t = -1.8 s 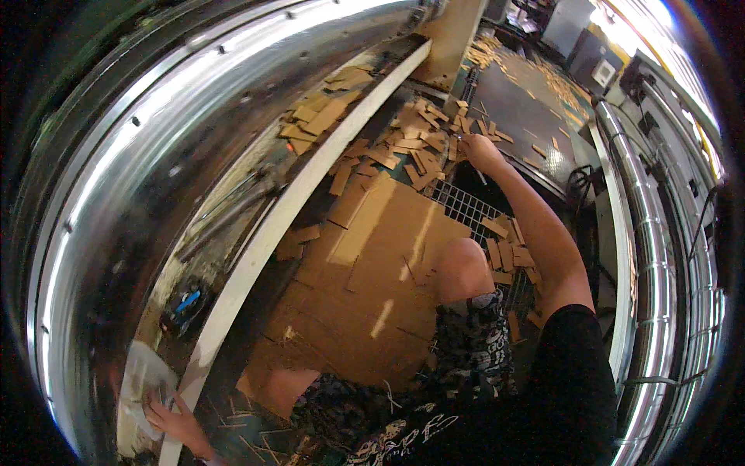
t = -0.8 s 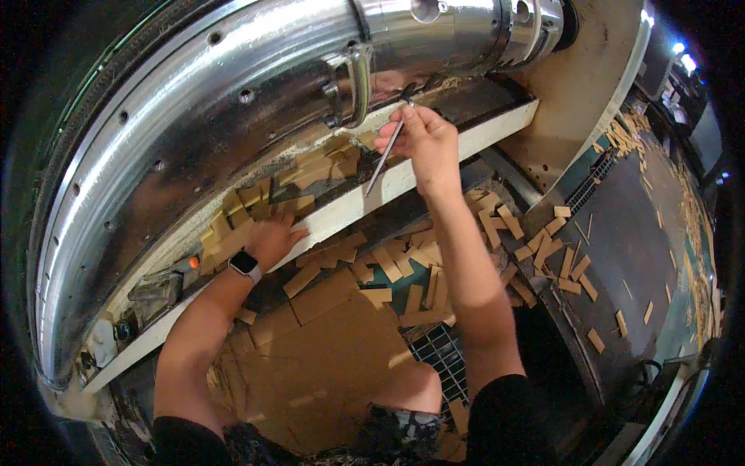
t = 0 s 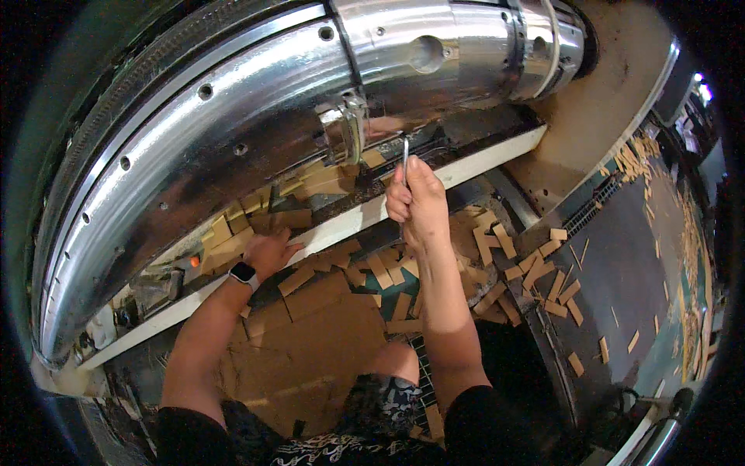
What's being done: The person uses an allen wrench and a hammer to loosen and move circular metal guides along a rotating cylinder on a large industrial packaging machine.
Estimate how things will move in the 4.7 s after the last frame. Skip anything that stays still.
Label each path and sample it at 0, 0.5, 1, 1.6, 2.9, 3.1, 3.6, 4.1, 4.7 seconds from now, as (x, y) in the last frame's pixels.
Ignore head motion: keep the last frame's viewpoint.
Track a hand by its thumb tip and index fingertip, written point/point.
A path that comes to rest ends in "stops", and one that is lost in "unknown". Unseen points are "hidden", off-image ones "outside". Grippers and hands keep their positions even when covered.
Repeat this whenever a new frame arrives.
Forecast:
large silver allen wrench: (405, 181) (442, 168) (411, 163) (455, 140) (478, 119) (483, 122) (484, 111) (492, 122) (495, 123)
left hand: (300, 246)/(285, 236) (300, 244)/(282, 235) (298, 244)/(279, 235) (297, 246)/(280, 240) (305, 242)/(292, 229) (305, 241)/(295, 223) (309, 239)/(297, 228) (314, 239)/(303, 227) (314, 239)/(305, 227)
right hand: (414, 155)/(401, 174) (447, 157)/(436, 179) (423, 150)/(405, 166) (455, 133)/(459, 147) (457, 107)/(452, 119) (461, 107)/(456, 118) (522, 111)/(478, 104) (540, 134)/(500, 101) (515, 93)/(511, 135)

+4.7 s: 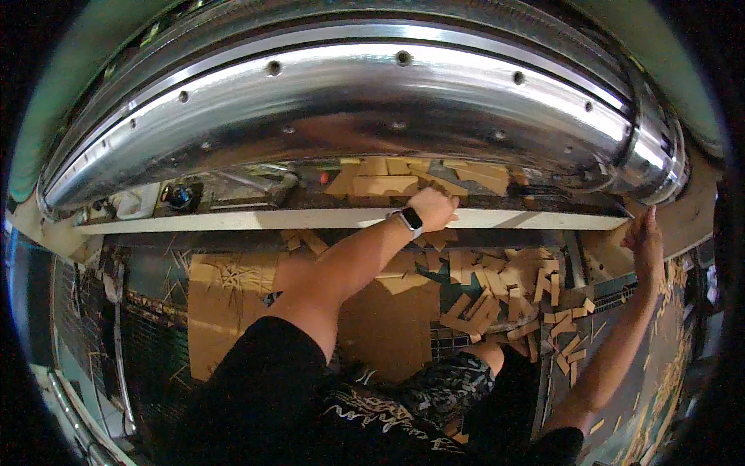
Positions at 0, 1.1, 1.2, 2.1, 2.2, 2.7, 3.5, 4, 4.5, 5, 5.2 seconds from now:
large silver allen wrench: (634, 216) (627, 197) (627, 203) (601, 208) (603, 210) (608, 202) (643, 211) (649, 215) (647, 218) (645, 217) (644, 209)
left hand: (456, 218)/(449, 203) (441, 213)/(429, 195) (441, 212)/(432, 193) (440, 213)/(428, 195) (440, 212)/(429, 194) (439, 212)/(428, 193) (442, 213)/(429, 195) (446, 216)/(431, 199) (444, 215)/(433, 195) (449, 216)/(438, 194) (440, 213)/(430, 200)
right hand: (652, 207)/(638, 228) (615, 192)/(614, 195) (616, 196)/(616, 199) (608, 205)/(600, 208) (610, 205)/(601, 209) (621, 197)/(612, 197) (639, 216)/(638, 213) (651, 215)/(645, 211) (651, 215)/(645, 210) (647, 207)/(640, 208) (644, 198)/(639, 203)

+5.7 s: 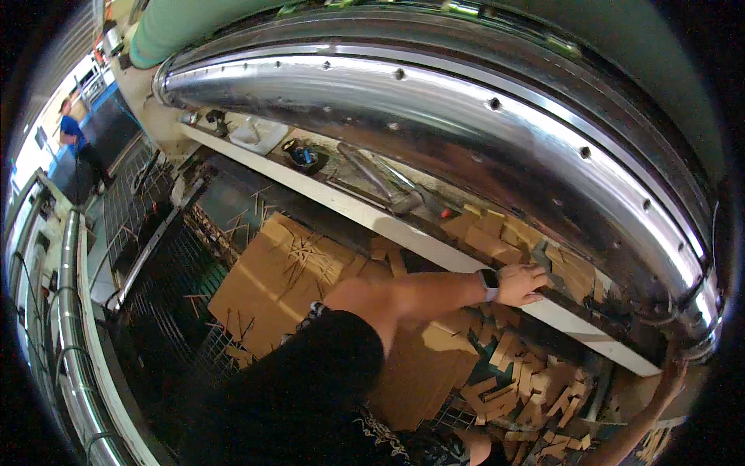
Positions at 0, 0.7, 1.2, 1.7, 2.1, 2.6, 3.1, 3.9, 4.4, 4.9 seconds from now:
large silver allen wrench: hidden hidden (572, 340) (477, 294) (483, 302) (475, 302) (400, 316) (683, 331) (670, 335) (694, 321)
small silver allen wrench: hidden hidden hidden hidden hidden (286, 134) (331, 218) (689, 316) (684, 313) (698, 304)
white plastic tub: (258, 135) (258, 132) (271, 140) (284, 140) stops
left hand: (533, 300)/(535, 286) (267, 149)/(263, 137) (297, 158)/(298, 156) (283, 149)/(286, 145) (283, 152)/(288, 146) (284, 138)/(283, 136) (321, 207)/(324, 205) (531, 296)/(538, 275) stops
right hand: (678, 362)/(686, 351) (652, 384)/(658, 380) (582, 345)/(577, 344) (477, 291)/(479, 292) (479, 299)/(481, 301) (469, 298)/(474, 304) (409, 320)/(412, 290) (689, 313)/(681, 312) (687, 309)/(680, 307) (694, 320)/(695, 312)

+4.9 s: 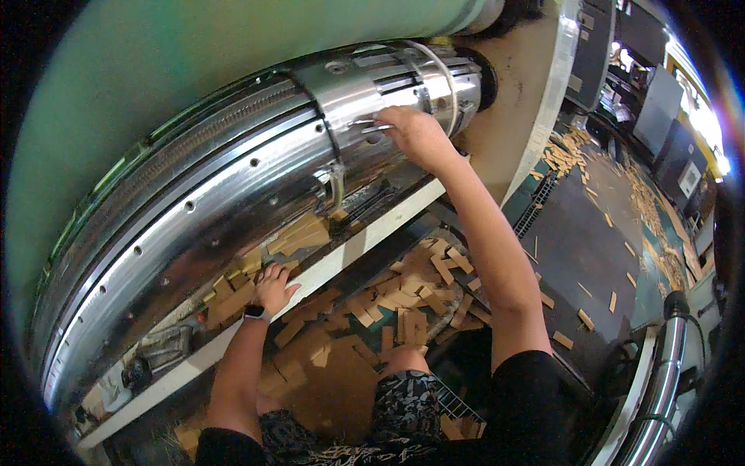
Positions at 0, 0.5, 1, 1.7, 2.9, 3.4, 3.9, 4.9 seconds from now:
large silver allen wrench: (390, 129) (451, 135) (438, 130) (437, 130) hidden (363, 300) (195, 382) hidden
small silver allen wrench: (375, 120) (449, 108) (452, 105) (448, 104) hidden (350, 292) (162, 397) hidden
left hand: (297, 286)/(287, 271) (296, 287)/(286, 273) (295, 288)/(285, 275) (295, 288)/(284, 278) (301, 287)/(292, 276) (320, 278)/(308, 264) (151, 395)/(156, 391) unknown
right hand: (387, 129)/(381, 126) (454, 107)/(447, 113) (447, 100)/(440, 104) (444, 98)/(438, 102) (481, 86)/(480, 81) (351, 294)/(356, 305) (189, 384)/(185, 379) (172, 359)/(178, 350)

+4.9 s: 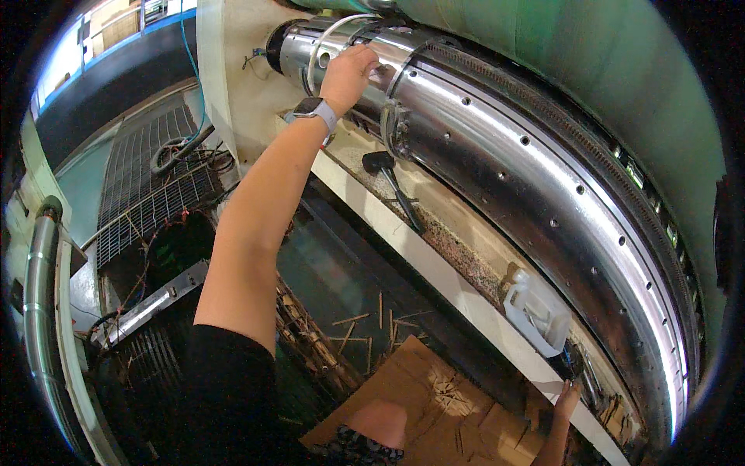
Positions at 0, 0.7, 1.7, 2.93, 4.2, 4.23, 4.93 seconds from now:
small silver allen wrench: (375, 70) (375, 92) (384, 57) (312, 52) hidden hidden (544, 331)
left hand: (369, 65)/(370, 62) (374, 72)/(373, 72) (376, 67)/(383, 65) (309, 49)/(308, 46) (361, 96)/(363, 90) (363, 97)/(365, 91) (526, 354)/(535, 354)
right hand: (566, 380)/(569, 380) (566, 380)/(567, 382) (567, 382)/(569, 385) (571, 384)/(570, 385) (555, 381)/(557, 385) (555, 380)/(557, 384) (550, 379)/(553, 380)

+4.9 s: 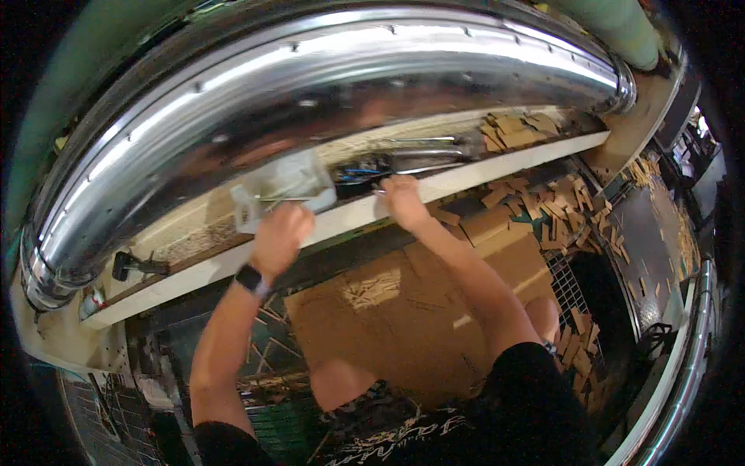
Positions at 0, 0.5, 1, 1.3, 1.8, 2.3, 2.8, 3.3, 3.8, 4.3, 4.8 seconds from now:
large silver allen wrench: (387, 192) (423, 241) (594, 139) (599, 122) (601, 111) (600, 114) (606, 114) (603, 113) stops
left hand: (294, 230)/(299, 221) (233, 209)/(232, 196) (536, 150)/(535, 133) (536, 144)/(533, 131) (534, 145)/(531, 133) stops
right hand: (378, 196)/(383, 192) (444, 235)/(435, 230) (595, 129)/(592, 132) (604, 108)/(600, 110) (602, 106)/(598, 109) (601, 111)/(601, 115) (608, 117)/(607, 117) (604, 112)/(602, 115) (602, 108)/(599, 112) (603, 105)/(599, 106) (599, 112)/(598, 117)

